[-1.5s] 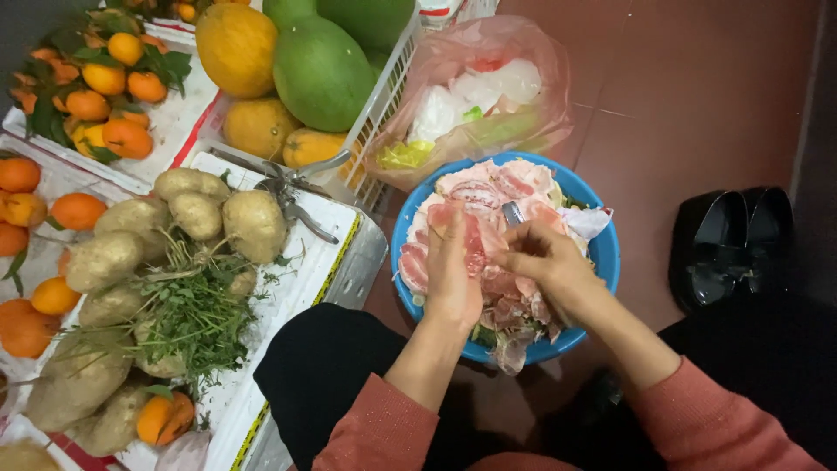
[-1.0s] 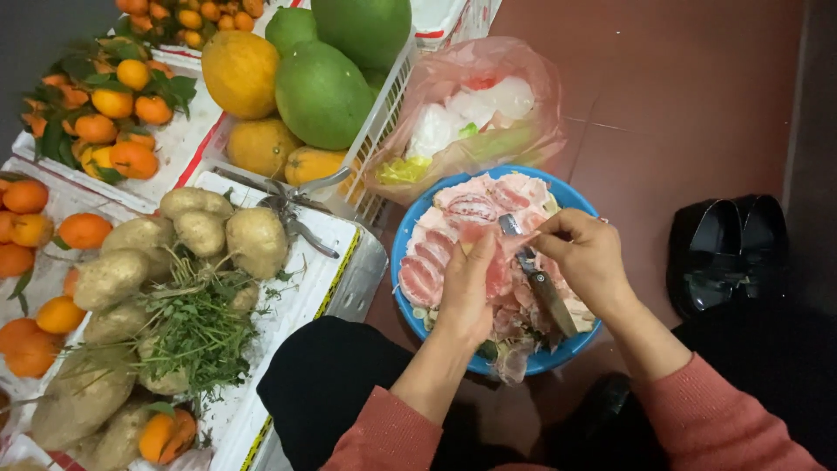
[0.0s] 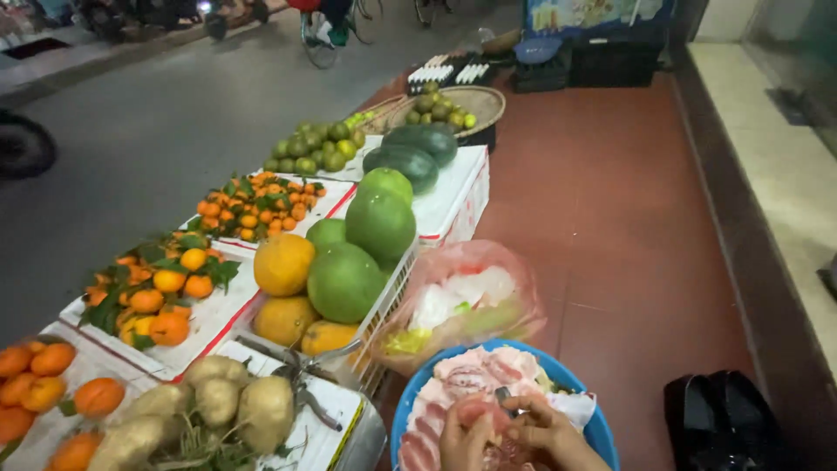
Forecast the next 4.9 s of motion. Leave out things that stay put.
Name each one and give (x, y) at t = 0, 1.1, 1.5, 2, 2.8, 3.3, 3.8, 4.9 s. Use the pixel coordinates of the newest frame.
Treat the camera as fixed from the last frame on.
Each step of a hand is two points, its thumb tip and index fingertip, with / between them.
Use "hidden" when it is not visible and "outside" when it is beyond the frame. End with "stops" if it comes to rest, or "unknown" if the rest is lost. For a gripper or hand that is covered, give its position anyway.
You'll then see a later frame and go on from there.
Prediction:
pink pomelo segment: (481, 416) (512, 431) (516, 431) (504, 422) (496, 422) (495, 429) (491, 434) (449, 421)
left hand: (487, 423)/(482, 402) (506, 441)/(501, 423) (512, 445)/(503, 422) (494, 423)/(486, 403) (494, 420)/(487, 401) (501, 433)/(494, 407) (483, 411)/(493, 401) (426, 390)/(438, 381)
right hand: (515, 433)/(506, 406) (543, 425)/(540, 421) (544, 423)/(544, 422) (531, 410)/(534, 408) (528, 416)/(522, 412) (515, 418)/(511, 416) (506, 430)/(503, 427) (497, 427)/(501, 414)

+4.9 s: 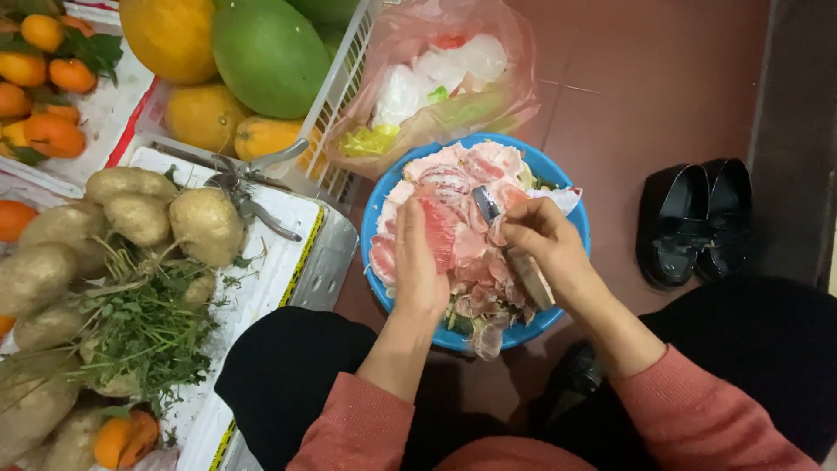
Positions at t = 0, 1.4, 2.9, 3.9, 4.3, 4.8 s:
pink pomelo segment: (439, 233) (465, 237) (481, 234) (484, 245) (477, 243) (477, 243)
left hand: (411, 200)/(428, 187) (428, 197)/(455, 190) (490, 239)/(475, 208) (481, 237)/(471, 209) (467, 234)/(461, 209) (469, 232)/(462, 206)
right hand: (495, 238)/(501, 223) (492, 245)/(498, 233) (503, 237)/(507, 229) (498, 239)/(496, 229) (507, 235)/(503, 229) (496, 245)/(492, 239)

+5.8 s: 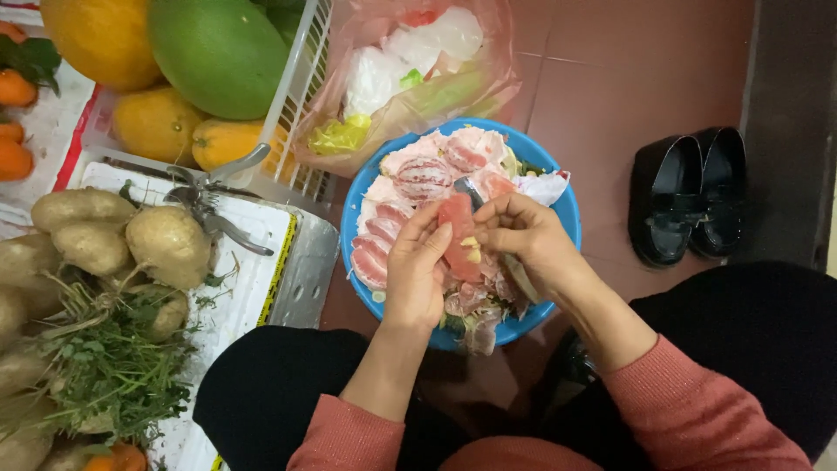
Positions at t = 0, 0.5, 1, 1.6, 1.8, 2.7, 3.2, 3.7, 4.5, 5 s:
pink pomelo segment: (459, 237) (458, 238) (457, 238) (456, 236) (460, 234) (454, 222) (455, 221) (449, 216) (429, 248) (418, 244)
left hand: (449, 228)/(441, 203) (452, 227)/(437, 202) (462, 229)/(441, 198) (451, 230)/(435, 203) (465, 238)/(443, 198) (465, 237)/(433, 194) (464, 238)/(433, 195) (447, 232)/(423, 186) (392, 210)/(437, 194) (384, 209)/(397, 181)
right hand: (476, 238)/(477, 216) (474, 243)/(477, 225) (475, 238)/(474, 225) (475, 245)/(476, 243) (479, 241)/(478, 242) (479, 238)/(476, 214) (484, 238)/(480, 213) (510, 214)/(510, 202) (517, 273)/(521, 221) (524, 257)/(523, 217)

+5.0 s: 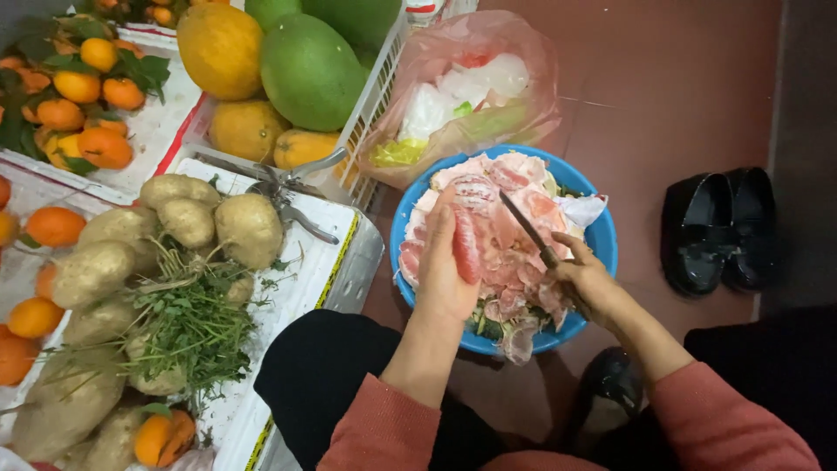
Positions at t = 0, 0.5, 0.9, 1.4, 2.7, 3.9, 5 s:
pink pomelo segment: (466, 243) (460, 236) (458, 229) (454, 226) (476, 231) (478, 235) (518, 253)
knife with wooden handle: (547, 254) (552, 245) (544, 312) (534, 313) (511, 275) (529, 315) (559, 278)
left hand: (441, 208)/(449, 187) (415, 198)/(453, 189) (425, 200)/(463, 190) (413, 203)/(447, 184) (465, 210)/(485, 198) (441, 210)/(475, 191) (502, 213)/(522, 202)
right hand: (553, 272)/(552, 236) (553, 279)/(549, 229) (545, 338)/(549, 278) (534, 343)/(536, 284) (514, 312)/(511, 253) (533, 351)/(546, 273) (572, 306)/(549, 253)

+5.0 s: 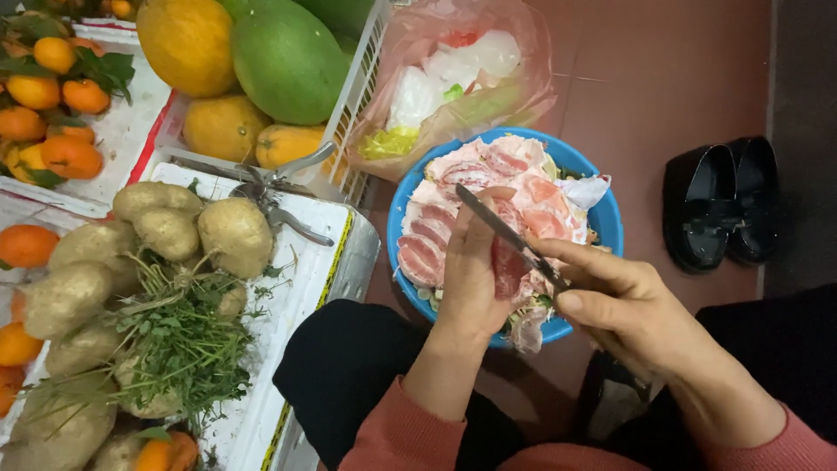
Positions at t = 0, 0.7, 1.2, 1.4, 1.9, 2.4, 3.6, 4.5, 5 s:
pink pomelo segment: (506, 251) (487, 234) (491, 234) (490, 231) (499, 240) (510, 276) (501, 248) (499, 275) (475, 259)
knife with wooden handle: (549, 275) (538, 307) (547, 303) (545, 300) (515, 287) (542, 277) (542, 303) (612, 285) (542, 285)
left hand: (486, 211)/(507, 197) (455, 205)/(483, 198) (459, 203)/(487, 198) (461, 205)/(484, 201) (478, 217)/(493, 209) (500, 227)/(509, 229) (471, 219)/(495, 217) (483, 231)/(525, 218) (448, 215)/(478, 236)
right hand: (565, 303)/(539, 248) (544, 342)/(531, 256) (550, 338)/(538, 254) (546, 336)/(538, 251) (520, 325)/(516, 245) (559, 309)/(535, 261) (542, 340)/(548, 254) (623, 297)/(588, 243) (529, 293)/(541, 258)

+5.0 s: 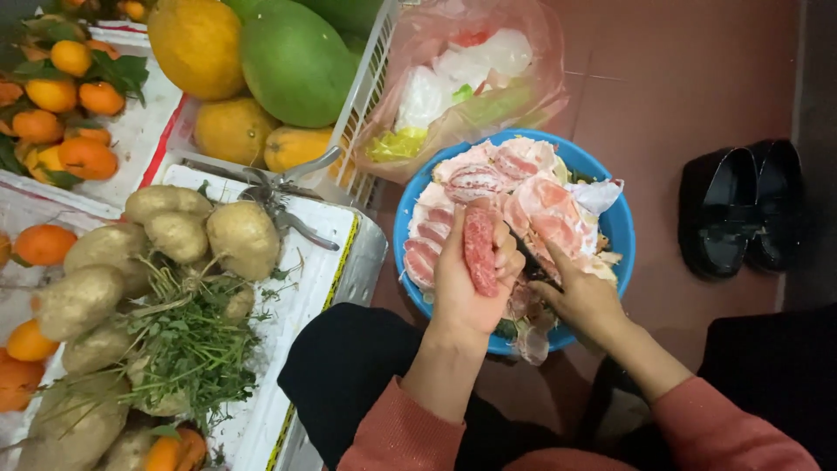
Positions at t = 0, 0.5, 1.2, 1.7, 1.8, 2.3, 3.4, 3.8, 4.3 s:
pink pomelo segment: (480, 250) (462, 228) (538, 225) outside outside outside hidden hidden hidden
knife with wooden handle: (547, 276) (533, 276) (533, 276) (533, 276) (533, 276) (533, 276) (533, 276) (523, 270) (550, 263)
left hand: (452, 206)/(484, 227) (422, 198)/(445, 234) (505, 213)/(495, 181) (549, 229)/(548, 192) (662, 273)/(680, 236) outside (533, 212)/(535, 175) (408, 182)/(400, 164) (476, 146)/(481, 141)
right hand: (534, 284)/(546, 249) (560, 247)/(559, 202) (573, 248)/(559, 215) outside outside outside outside (523, 291)/(528, 256) (555, 297)/(542, 262)

